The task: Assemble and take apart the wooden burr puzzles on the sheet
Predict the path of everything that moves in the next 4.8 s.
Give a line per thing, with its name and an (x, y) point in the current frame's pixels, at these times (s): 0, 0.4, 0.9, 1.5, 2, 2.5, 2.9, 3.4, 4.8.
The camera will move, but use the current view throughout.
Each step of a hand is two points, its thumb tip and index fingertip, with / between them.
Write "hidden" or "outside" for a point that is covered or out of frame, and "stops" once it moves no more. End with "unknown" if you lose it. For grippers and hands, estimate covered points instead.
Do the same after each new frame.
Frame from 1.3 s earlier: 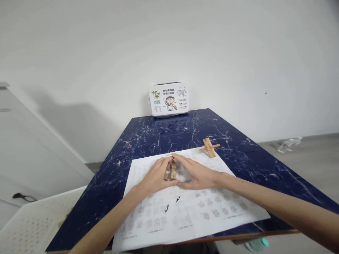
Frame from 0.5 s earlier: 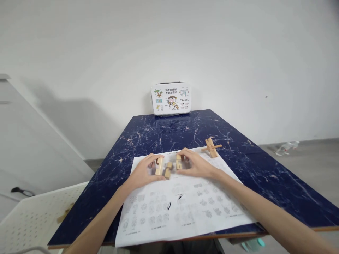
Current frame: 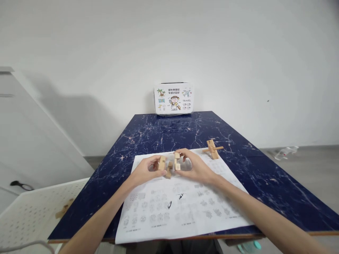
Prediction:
notched wooden puzzle piece: (177, 162) (174, 166) (170, 177) (175, 171) (176, 162) (174, 165) (175, 164) (176, 163) (175, 166)
notched wooden puzzle piece: (162, 164) (167, 162) (166, 160) (164, 160) (164, 159) (165, 163) (172, 165) (175, 166) (175, 169)
left hand: (166, 172)/(167, 162) (161, 156)/(169, 170) (161, 151)/(175, 166) (163, 153)/(168, 156) (164, 154)/(166, 157) (168, 157)/(167, 164) (170, 159)/(167, 167) (175, 165)/(172, 168) (173, 163)/(171, 170)
right hand: (177, 171)/(175, 155) (173, 174)/(172, 157) (170, 188)/(165, 168) (174, 182)/(169, 163) (174, 173)/(175, 154) (172, 173)/(172, 151) (172, 171)/(174, 156) (174, 169)/(175, 158) (171, 175)/(171, 157)

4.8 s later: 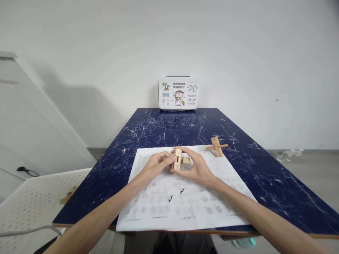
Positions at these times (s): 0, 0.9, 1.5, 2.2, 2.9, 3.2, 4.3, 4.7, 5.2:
notched wooden puzzle piece: (177, 159) (178, 160) (177, 160) (179, 161) (185, 150) (184, 150) (180, 158) (178, 163) (176, 162)
notched wooden puzzle piece: (183, 160) (182, 157) (182, 159) (174, 155) (167, 155) (163, 156) stops
notched wooden puzzle piece: (172, 167) (172, 167) (172, 167) (172, 167) (172, 167) (172, 167) (173, 160) (181, 163) (182, 164)
left hand: (175, 157)/(173, 164) (174, 155)/(172, 161) (175, 158)/(171, 163) (173, 154)/(169, 159) (161, 151)/(162, 157) (163, 154)/(162, 152) (173, 158)/(184, 161) (174, 160)/(181, 167) (175, 159)/(181, 166)
right hand: (173, 169)/(173, 150) (174, 168)/(174, 151) (174, 167)/(174, 151) (174, 169)/(174, 152) (179, 157)/(183, 142) (178, 157)/(183, 143) (175, 168)/(178, 149) (174, 173)/(173, 152) (172, 171)/(173, 154)

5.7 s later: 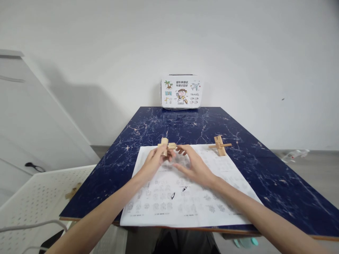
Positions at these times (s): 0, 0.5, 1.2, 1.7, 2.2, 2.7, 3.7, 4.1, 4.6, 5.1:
light wooden burr puzzle: hidden hidden hidden (179, 153) (179, 156) (178, 161) (175, 160) (178, 162) stops
notched wooden puzzle piece: (170, 158) (173, 161) (183, 145) hidden hidden hidden hidden hidden hidden hidden
left hand: (167, 145)/(175, 154) (164, 142)/(169, 152) (171, 148)/(168, 153) (176, 152)/(177, 161) (174, 151)/(178, 158) (175, 154)/(183, 156) (182, 170)/(177, 151) (180, 173)/(178, 151) (182, 170)/(176, 149) (182, 172)/(178, 153)
right hand: (174, 166)/(175, 149) (175, 168)/(171, 158) (188, 145)/(188, 149) (188, 147)/(185, 153) (184, 153)/(184, 160) (183, 163)/(188, 172) (177, 163)/(171, 164) (175, 173)/(170, 163) (181, 158)/(177, 156) (181, 157)/(187, 167)

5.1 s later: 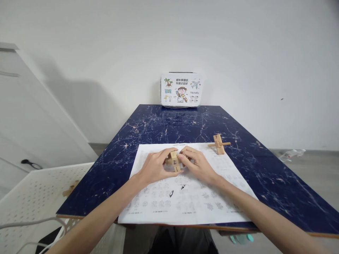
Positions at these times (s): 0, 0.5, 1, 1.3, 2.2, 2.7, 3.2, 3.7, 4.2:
light wooden burr puzzle: (175, 161) (182, 146) (203, 140) (200, 135) (200, 135) (198, 135) (199, 141) stops
left hand: (181, 170)/(177, 151) (179, 165)/(171, 138) (175, 163)/(176, 150) (173, 163)/(176, 159) (173, 162)/(174, 166) (173, 162)/(174, 165) (172, 163)/(174, 166) (172, 161)/(172, 164) (155, 149)/(155, 149)
right hand: (180, 155)/(186, 165) (187, 142)/(189, 155) (198, 138)/(198, 148) (184, 145)/(189, 156) (189, 138)/(196, 125) (191, 138)/(193, 131) (195, 142)/(197, 136) (183, 155)/(180, 156) (182, 156)/(180, 158)

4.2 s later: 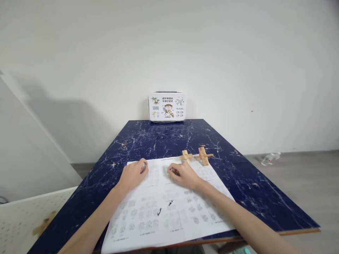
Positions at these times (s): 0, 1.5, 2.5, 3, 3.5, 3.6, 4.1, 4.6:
light wooden burr puzzle: (186, 157) (186, 157) (186, 157) (184, 158) (182, 155) (182, 155) (170, 160) (161, 172)
left hand: (145, 167)/(145, 168) (139, 162)/(136, 161) (139, 161)/(137, 161) (139, 161)/(137, 161) (139, 161)/(137, 161) (139, 161)/(137, 161) (144, 162)/(142, 162) (166, 181)/(165, 164)
right hand: (171, 172)/(170, 175) (170, 172)/(169, 175) (172, 171)/(171, 174) (178, 159)/(177, 156) (185, 155)/(187, 153) (184, 155)/(186, 155) (174, 161)/(172, 160) (167, 172)/(166, 171)

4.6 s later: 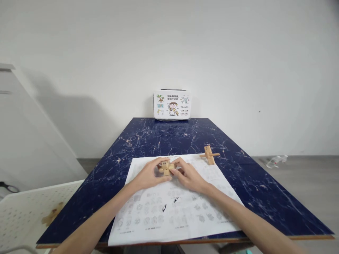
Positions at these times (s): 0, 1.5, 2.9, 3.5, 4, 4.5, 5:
right hand: (173, 169)/(172, 167) (172, 168)/(172, 170) (173, 165)/(178, 173) (174, 165)/(172, 173) (173, 170)/(173, 179) (171, 171)/(174, 179) (172, 168)/(173, 169)

